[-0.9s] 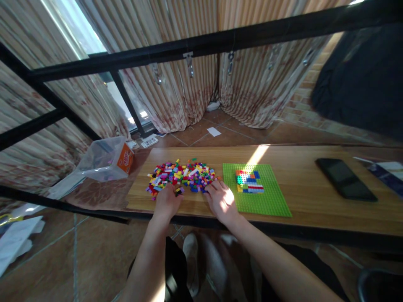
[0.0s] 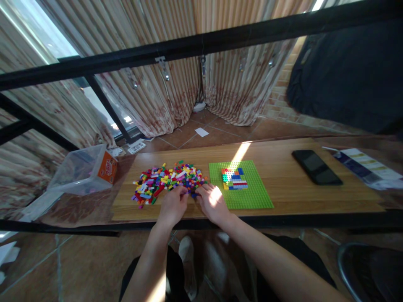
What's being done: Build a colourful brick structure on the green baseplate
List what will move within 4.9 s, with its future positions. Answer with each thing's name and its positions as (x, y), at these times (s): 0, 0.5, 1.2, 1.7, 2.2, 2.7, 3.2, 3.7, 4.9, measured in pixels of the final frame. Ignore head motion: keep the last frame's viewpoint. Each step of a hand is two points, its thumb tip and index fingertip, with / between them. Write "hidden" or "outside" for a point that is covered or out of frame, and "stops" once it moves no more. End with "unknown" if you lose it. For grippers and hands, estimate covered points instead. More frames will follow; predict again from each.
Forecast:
small blue brick: hidden hidden (194, 194) (194, 191) (198, 188) (216, 178) (224, 183) stops
left hand: (186, 195)/(188, 194) (192, 198)/(193, 197) (193, 196)/(196, 196) (193, 188)/(197, 189) (197, 187)/(197, 189) (191, 190)/(194, 190) (192, 194)/(193, 189) (219, 188)/(222, 184) (225, 189)/(224, 191)
right hand: (198, 197)/(196, 195) (199, 197)/(195, 194) (200, 198)/(195, 195) (197, 193)/(195, 185) (199, 191)/(198, 192) (220, 178)/(216, 177) (227, 182)/(225, 184) (224, 184)/(221, 184) (228, 181)/(225, 182)

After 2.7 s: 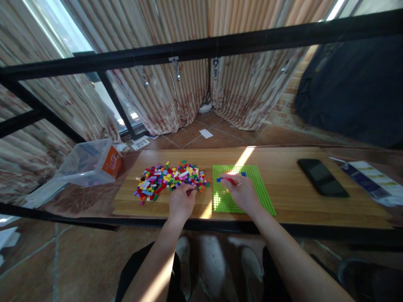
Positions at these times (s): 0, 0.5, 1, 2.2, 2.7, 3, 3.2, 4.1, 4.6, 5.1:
small blue brick: (219, 180) (227, 186) (224, 188) (227, 188) hidden hidden hidden hidden hidden hidden
left hand: (193, 191)/(196, 190) (194, 194)/(195, 190) (221, 190)/(224, 187) (227, 192)/(227, 194) (226, 191)/(226, 194) (226, 191)/(227, 193) (225, 191)/(227, 192) (229, 193)/(231, 193) (218, 197)/(222, 195) (181, 195)/(183, 189)
right hand: (223, 180)/(219, 179) (230, 185)/(227, 187) (227, 187)/(224, 187) (231, 184)/(227, 185) (227, 187)/(227, 188) (228, 186)/(226, 187) (228, 187)/(227, 185) (234, 197)/(228, 186) (226, 200)/(227, 185) (236, 185)/(236, 174)

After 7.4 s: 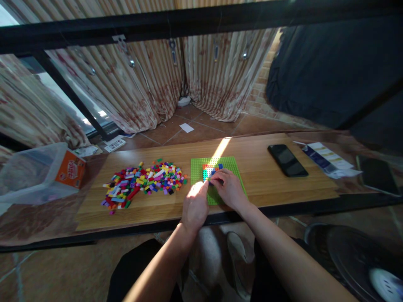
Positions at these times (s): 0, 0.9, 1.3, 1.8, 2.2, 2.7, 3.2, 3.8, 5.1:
green baseplate with brick structure: (217, 180) (216, 180) (221, 187) (219, 186) (217, 185) (214, 184) stops
pale pink brick: hidden hidden hidden hidden hidden hidden hidden (165, 172) (208, 166)
left hand: (204, 194)/(210, 184) (204, 192)/(205, 179) (206, 189)/(209, 182) (206, 178)/(207, 171) (208, 179)/(204, 164) (190, 178)/(187, 163) (157, 178)/(156, 171) (165, 173)/(165, 171) (203, 166)/(205, 163)
right hand: (212, 180)/(211, 184) (221, 169)/(216, 162) (230, 169)/(226, 171) (230, 172)/(230, 180) (227, 177)/(224, 180) (226, 176)/(224, 178) (226, 176)/(224, 178) (225, 174)/(225, 176) (213, 165)/(211, 169)

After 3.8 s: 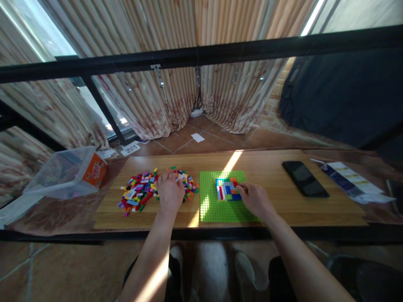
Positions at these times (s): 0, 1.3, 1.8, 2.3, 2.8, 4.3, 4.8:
pale pink brick: (179, 179) (221, 177) (221, 177) (221, 178) (222, 179) hidden hidden
long red brick: hidden (148, 197) (148, 197) (148, 197) (148, 197) (148, 194) (209, 186)
left hand: (179, 180)/(179, 178) (216, 176)/(218, 174) (217, 176)/(218, 174) (217, 177)/(220, 175) (211, 174)/(212, 169) (153, 194)/(152, 194) (210, 189)/(210, 187)
right hand: (238, 186)/(237, 189) (226, 176)/(224, 181) (226, 177)/(223, 182) (226, 177)/(223, 181) (236, 170)/(230, 175) (226, 179)/(224, 176) (215, 185)/(211, 182)

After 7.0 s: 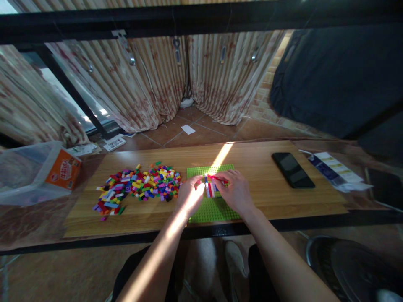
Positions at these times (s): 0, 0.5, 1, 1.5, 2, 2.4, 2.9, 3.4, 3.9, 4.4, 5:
long red brick: (215, 178) (211, 184) (204, 183) stops
long white brick: hidden hidden hidden hidden hidden hidden hidden hidden hidden (152, 171) (192, 180)
right hand: (216, 179)/(214, 180) (209, 185)/(206, 184) (207, 185)/(204, 185) (206, 183)/(203, 181) (206, 183)/(202, 181) (207, 183)/(202, 182) (205, 183)/(202, 182) (216, 176)/(212, 177) (212, 180)/(208, 182) (214, 178)/(209, 182) (197, 179)/(193, 181)

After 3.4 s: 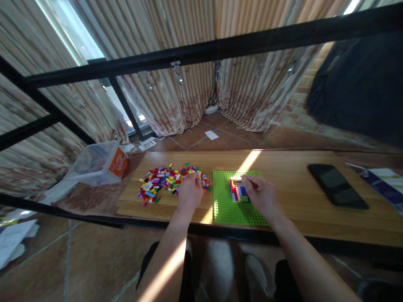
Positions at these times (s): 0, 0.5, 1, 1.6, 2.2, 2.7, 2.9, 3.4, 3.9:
long white brick: hidden hidden (185, 169) (222, 180) (210, 190) (204, 190) (202, 190) (197, 191) (204, 192)
left hand: (198, 180)/(199, 175) (178, 178)/(180, 177) (186, 166)/(185, 170) (220, 177)/(221, 177) (209, 181)/(210, 183) (180, 187)/(184, 189) (182, 187)/(185, 187) (197, 188)/(199, 188) (152, 197)/(146, 196)
right hand: (244, 180)/(239, 181) (239, 183)/(234, 185) (242, 181)/(236, 185) (227, 180)/(222, 182) (211, 186)/(210, 190) (202, 195)/(198, 193) (204, 193)/(199, 189) (200, 193)/(198, 190) (208, 195)/(204, 194)

